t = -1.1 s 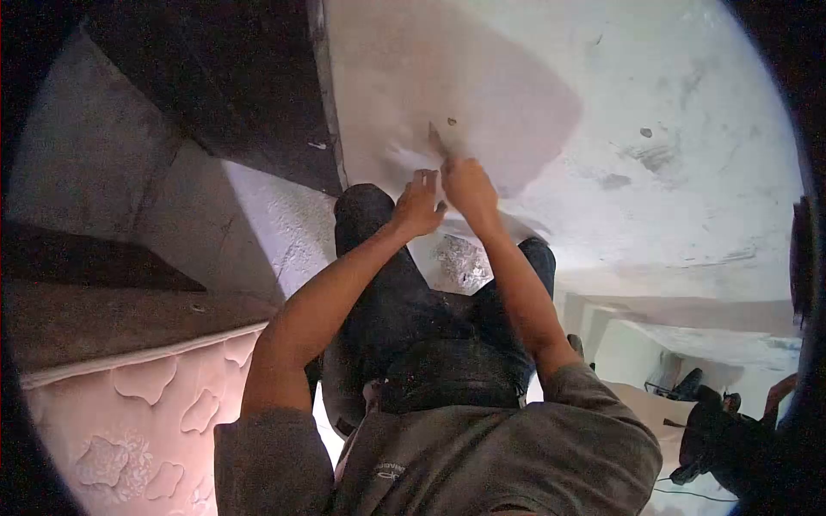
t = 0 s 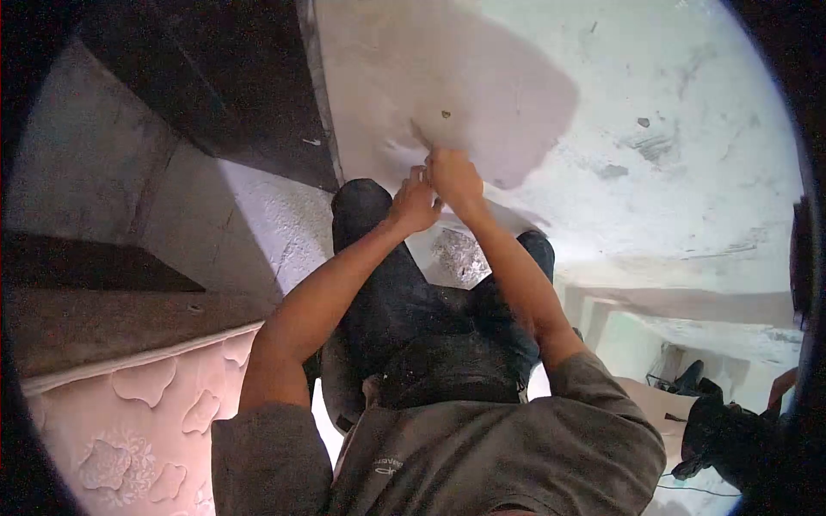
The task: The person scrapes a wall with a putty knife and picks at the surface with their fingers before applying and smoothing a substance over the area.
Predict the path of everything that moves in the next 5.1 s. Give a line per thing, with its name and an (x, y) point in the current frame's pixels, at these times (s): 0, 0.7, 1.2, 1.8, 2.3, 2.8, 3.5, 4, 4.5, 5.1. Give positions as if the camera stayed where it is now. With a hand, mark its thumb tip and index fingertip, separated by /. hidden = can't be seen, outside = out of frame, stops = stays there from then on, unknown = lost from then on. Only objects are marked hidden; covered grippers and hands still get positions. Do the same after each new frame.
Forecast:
metal putty knife: (425, 141) (425, 143) (438, 139) (440, 145) (428, 145) (426, 148) (461, 195) (455, 201) (452, 191) (435, 140)
left hand: (437, 201)/(429, 168) (436, 199)/(428, 169) (435, 196)/(425, 166) (431, 188)/(423, 159) (430, 189)/(422, 161) (423, 185)/(415, 158) (447, 187)/(439, 180) (434, 189)/(427, 194) (432, 168)/(435, 180) (431, 164)/(418, 129)
right hand: (433, 158)/(439, 159) (435, 161)/(439, 160) (443, 156)/(447, 157) (445, 162)/(451, 162) (434, 165)/(438, 164) (428, 166)/(434, 164) (462, 206)/(460, 216) (459, 220)/(469, 201) (460, 211)/(458, 189) (438, 160)/(445, 152)

